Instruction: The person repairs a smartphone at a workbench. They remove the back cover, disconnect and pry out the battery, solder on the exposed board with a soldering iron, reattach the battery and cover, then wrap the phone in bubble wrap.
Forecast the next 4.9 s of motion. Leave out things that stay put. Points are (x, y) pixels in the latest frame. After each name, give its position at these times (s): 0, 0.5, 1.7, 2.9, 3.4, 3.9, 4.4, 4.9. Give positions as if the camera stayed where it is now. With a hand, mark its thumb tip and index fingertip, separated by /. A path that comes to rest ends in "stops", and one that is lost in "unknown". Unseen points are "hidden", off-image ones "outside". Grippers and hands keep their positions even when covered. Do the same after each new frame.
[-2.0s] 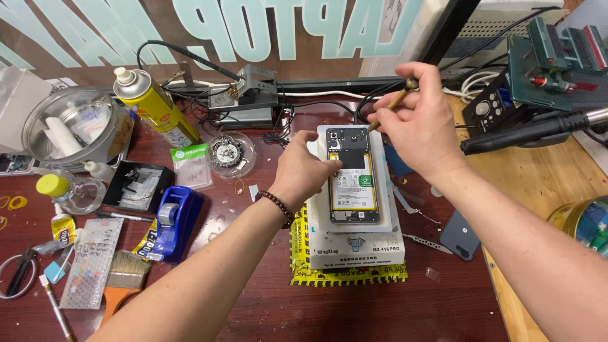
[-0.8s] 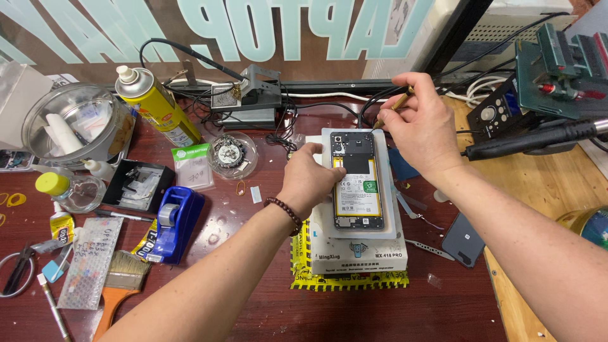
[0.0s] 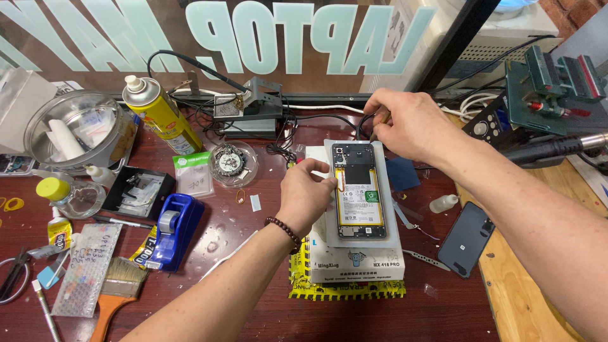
brass precision screwdriver: (378, 131) (381, 133) (402, 119) (402, 125) (396, 123) (399, 123) (393, 119) (380, 124)
left hand: (336, 179)/(331, 171) (336, 172)/(317, 162) (372, 144)/(369, 136) (367, 146)/(370, 138) (369, 146)/(371, 135) (350, 142)/(355, 132) (367, 140)/(364, 138) (306, 153)/(310, 149)
right hand: (372, 125)/(369, 113) (381, 123)/(380, 118) (396, 113)/(389, 104) (396, 117)/(389, 107) (391, 121)/(388, 111) (395, 122)/(391, 110) (389, 115)/(387, 103) (376, 118)/(376, 109)

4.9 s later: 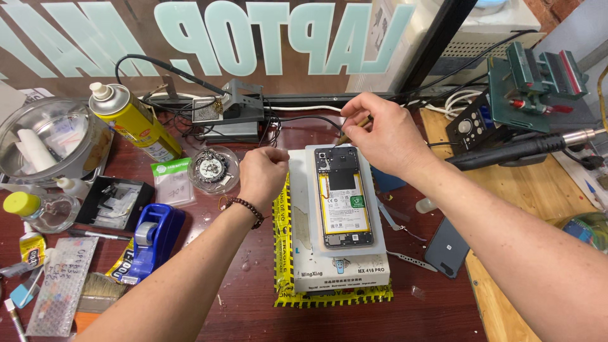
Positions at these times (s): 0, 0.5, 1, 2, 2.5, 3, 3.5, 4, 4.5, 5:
brass precision screwdriver: (351, 131) (338, 137) (333, 132) (337, 132) (343, 128) (343, 123) (338, 132) (327, 135) hidden hidden
left hand: (282, 161)/(286, 157) (295, 174)/(295, 153) (295, 175)/(296, 155) (301, 150)/(302, 144) (314, 148)/(318, 122) (321, 145)/(321, 125) (291, 166)/(291, 149) (297, 174)/(298, 155) (291, 170)/(280, 144) (289, 163)/(282, 148)
right hand: (347, 126)/(347, 116) (331, 128)/(340, 119) (330, 119)/(315, 118) (336, 121)/(326, 115) (345, 126)/(328, 120) (340, 116)/(332, 107) (336, 123)/(327, 117) (321, 129)/(320, 119) (312, 125)/(296, 121) (310, 124)/(302, 119)

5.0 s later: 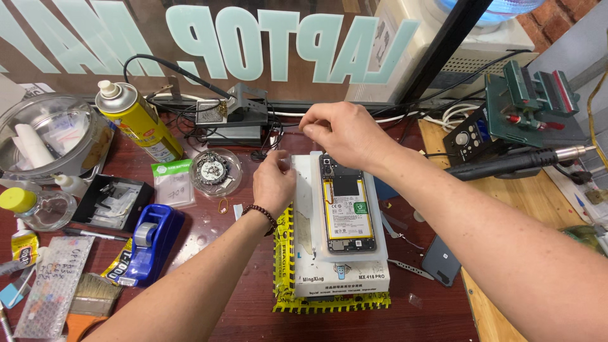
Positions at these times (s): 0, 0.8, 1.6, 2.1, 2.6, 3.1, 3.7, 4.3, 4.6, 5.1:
brass precision screwdriver: hidden (331, 140) (344, 148) (335, 148) (330, 145) (331, 144) (338, 143) (339, 143) (349, 137) (364, 141)
left hand: (291, 169)/(285, 153) (292, 166)/(294, 159) (297, 176)/(298, 172) (299, 178)/(302, 173) (297, 169)/(295, 163) (316, 171)/(314, 161) (320, 171)/(313, 164) (322, 171)/(314, 165) (293, 172)/(291, 170) (300, 180)/(301, 177)
right hand: (316, 131)/(308, 126) (334, 129)/(316, 124) (342, 139)/(331, 130) (324, 148)/(315, 138) (321, 145)/(306, 140) (327, 139)/(308, 135) (341, 138)/(321, 132) (339, 138)/(322, 129) (348, 130)/(334, 119) (363, 134)/(349, 123)

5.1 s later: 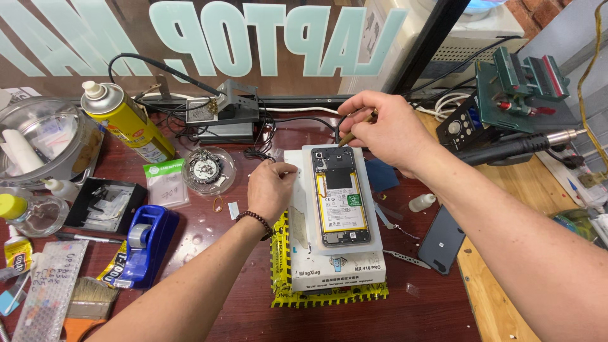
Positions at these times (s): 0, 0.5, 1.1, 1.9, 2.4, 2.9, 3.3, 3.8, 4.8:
brass precision screwdriver: (354, 132) (356, 135) (359, 134) (348, 139) (334, 138) (332, 142) (333, 141) (338, 139) (351, 142)
left hand: (293, 174)/(294, 172) (297, 175)/(294, 172) (295, 171)/(294, 170) (311, 167)/(303, 152) (310, 169)/(303, 151) (311, 168)/(302, 150) (310, 168)/(302, 150) (311, 168)/(302, 151) (290, 173)/(289, 174)
right hand: (352, 125)/(338, 114) (355, 129)/(340, 121) (358, 128)/(344, 120) (349, 133)/(334, 124) (328, 138)/(326, 131) (315, 127)/(307, 125) (330, 128)/(314, 121) (338, 140)/(319, 129) (350, 136)/(337, 128)

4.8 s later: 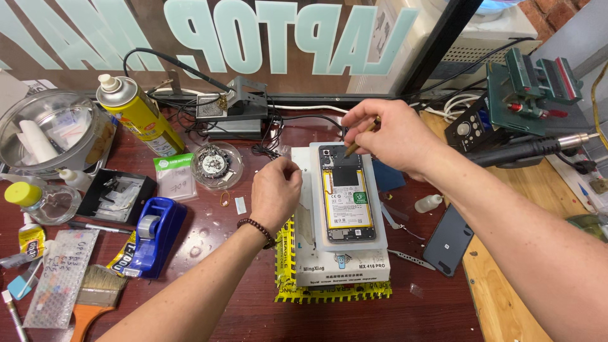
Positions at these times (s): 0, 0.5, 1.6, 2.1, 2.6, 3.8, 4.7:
brass precision screwdriver: (359, 141) (361, 148) (347, 153) (348, 151) (355, 147) stops
left hand: (297, 170)/(296, 171) (297, 172)/(295, 172) (296, 172)/(294, 164) (316, 164)/(314, 159) (319, 170)/(320, 160) stops
right hand: (358, 134)/(345, 127) (359, 140)/(347, 130) (345, 144)/(323, 138) (347, 145)/(334, 135) (358, 144)/(338, 135) stops

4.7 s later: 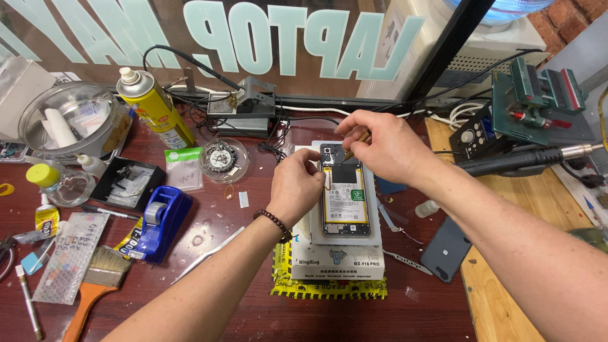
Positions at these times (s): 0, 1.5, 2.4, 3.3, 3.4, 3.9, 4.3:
brass precision screwdriver: (355, 146) (345, 146) (333, 146) (330, 144) (330, 145) (340, 137) (376, 136)
left hand: (319, 173)/(318, 158) (297, 176)/(295, 172) (306, 177)/(302, 164) (293, 166)/(294, 162) (298, 161)/(300, 159) (320, 163)/(317, 163) (308, 174)/(305, 172)
right hand: (354, 143)/(340, 133) (342, 139)/(333, 131) (327, 136)/(318, 134) (329, 139)/(311, 132) (331, 142)/(313, 138) (338, 133)/(325, 126) (369, 129)/(361, 123)

